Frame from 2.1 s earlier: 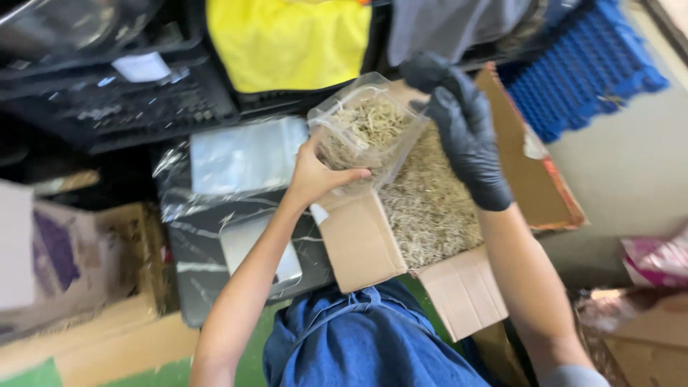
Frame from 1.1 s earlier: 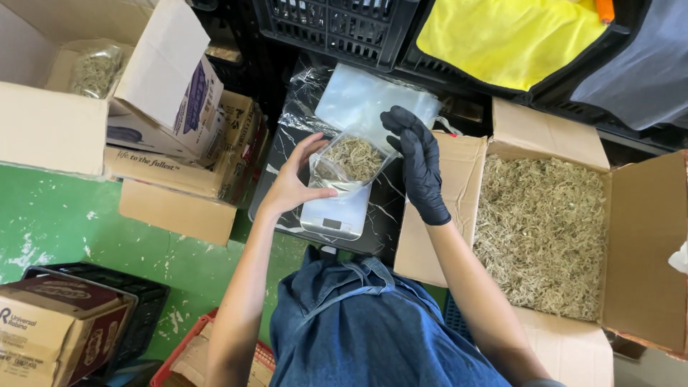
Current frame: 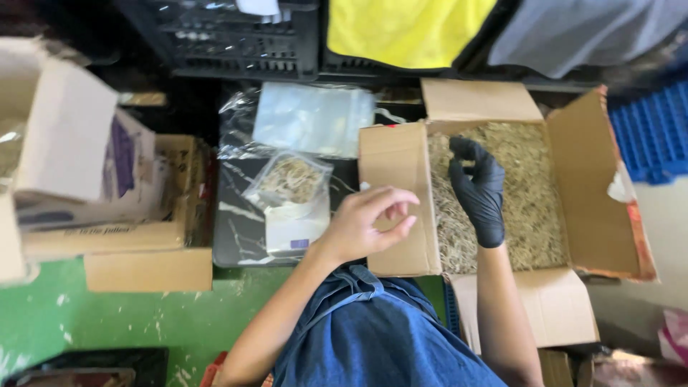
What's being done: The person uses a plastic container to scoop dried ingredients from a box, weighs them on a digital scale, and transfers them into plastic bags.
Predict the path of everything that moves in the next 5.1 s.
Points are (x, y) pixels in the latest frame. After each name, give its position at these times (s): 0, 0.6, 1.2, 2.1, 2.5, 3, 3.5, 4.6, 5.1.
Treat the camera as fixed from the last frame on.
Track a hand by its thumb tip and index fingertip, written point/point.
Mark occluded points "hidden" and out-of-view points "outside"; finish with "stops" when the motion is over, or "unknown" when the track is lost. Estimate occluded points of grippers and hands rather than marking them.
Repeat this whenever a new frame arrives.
clear zip pouch of dried ingredients: (290, 185) (290, 185) (290, 185) (504, 115) (499, 156) (512, 168) (512, 177) (497, 162) (506, 162)
handful of dried beige strands: hidden hidden hidden (529, 177) (569, 157) (572, 146) hidden hidden hidden
left hand: (408, 221)/(413, 205) (451, 207)/(456, 203) (311, 208)/(301, 197) (495, 106)/(488, 104) (514, 149)/(507, 144) (527, 165)/(518, 165) (528, 177)/(522, 172) (511, 179)/(509, 167) (512, 177)/(514, 130)
right hand: (449, 163)/(452, 141) (445, 200)/(440, 187) (438, 204)/(441, 169) (519, 188)/(538, 165) (559, 176)/(573, 143) (571, 151)/(589, 99) (556, 172)/(577, 137) (527, 166)/(510, 162) (517, 150)/(527, 129)

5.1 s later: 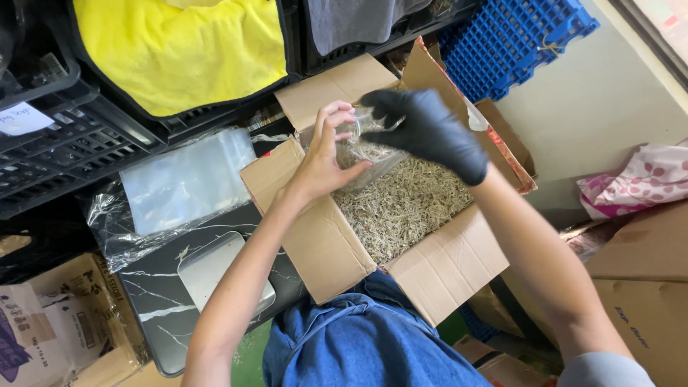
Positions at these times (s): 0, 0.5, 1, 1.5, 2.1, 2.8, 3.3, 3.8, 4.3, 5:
clear zip pouch of dried ingredients: (368, 148) (365, 148) (358, 155) (367, 138) (242, 188) (173, 280) (183, 278) stops
left hand: (378, 162)/(355, 120) (352, 158)/(350, 110) (342, 126)/(350, 124) (332, 118)/(347, 113) (202, 206)/(201, 186) (185, 282)/(146, 263) (211, 315)/(141, 270) (204, 319)/(130, 281) (208, 320)/(131, 287) (208, 322)/(127, 296)
right hand: (367, 136)/(365, 113) (378, 123)/(374, 95) (410, 122)/(403, 101) (439, 89)/(429, 73) (263, 223)/(240, 146) (188, 285)/(168, 257) (212, 299)/(165, 244) (220, 297)/(168, 245) (230, 295)/(180, 242) (177, 291)/(164, 275)

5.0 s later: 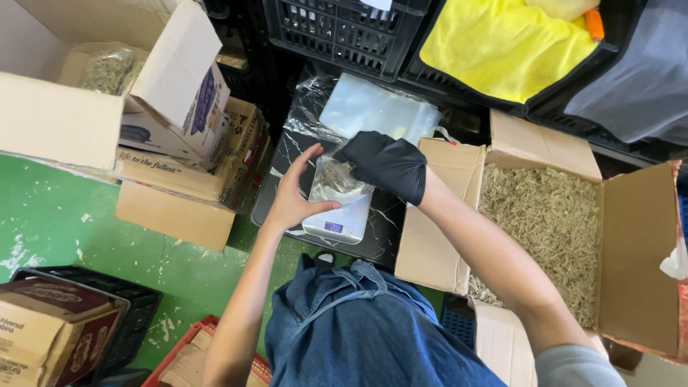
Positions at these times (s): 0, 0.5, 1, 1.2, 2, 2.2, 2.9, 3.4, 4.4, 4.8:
left hand: (342, 209)/(318, 145) (333, 203)/(305, 139) (393, 197)/(354, 109) (477, 209)/(470, 127) (370, 154)/(358, 114) (324, 150)/(311, 115) (321, 146)/(312, 115) (321, 148)/(316, 120) (503, 219)/(501, 206) (373, 202)/(355, 170)
right hand: (348, 171)/(348, 154) (361, 152)/(353, 145) (425, 147)/(427, 134) (496, 168)/(502, 152) (381, 149)/(381, 144) (347, 165)/(339, 153) (357, 157)/(359, 152) (361, 155)/(371, 152) (535, 219)/(542, 203) (409, 186)/(413, 136)

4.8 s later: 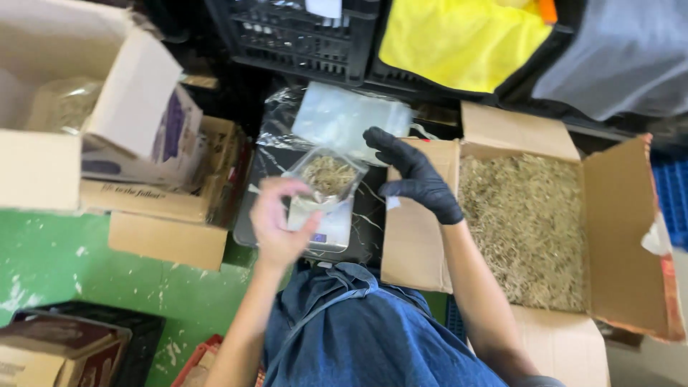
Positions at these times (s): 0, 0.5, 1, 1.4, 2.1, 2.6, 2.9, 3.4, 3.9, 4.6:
clear zip pouch of dried ingredients: (327, 178) (323, 181) (331, 187) (338, 185) (342, 195) (340, 196) (337, 198) (341, 205) (348, 211) (338, 185)
left hand: (333, 213)/(312, 183) (314, 166)/(317, 151) (296, 141)/(304, 146) (300, 143)/(309, 148) (344, 167)/(343, 167) (333, 169)/(333, 174) (322, 176)/(320, 183) (315, 184)/(315, 191) (295, 195)/(292, 198) (296, 178)/(313, 179)
right hand: (372, 192)/(372, 141) (331, 157)/(330, 150) (350, 140)/(345, 144) (361, 136)/(362, 137) (348, 151)/(358, 153) (340, 161)/(342, 163) (341, 161)/(343, 165) (345, 165)/(350, 165) (357, 158)/(360, 161) (344, 170)/(357, 138)

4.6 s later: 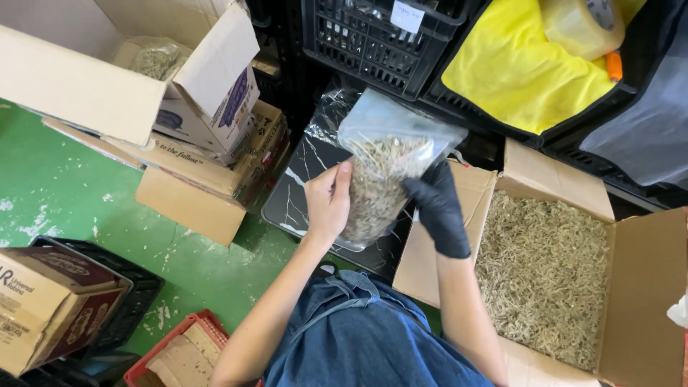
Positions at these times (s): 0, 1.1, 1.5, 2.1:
clear zip pouch of dried ingredients: (382, 181) (356, 160) (362, 168) (305, 147)
left hand: (349, 162)/(362, 168) (354, 180)/(341, 163) (362, 186)/(348, 170) (298, 162)/(289, 135)
right hand: (395, 165)/(413, 140) (346, 195)/(369, 182) (351, 177)/(371, 173) (310, 161)/(315, 135)

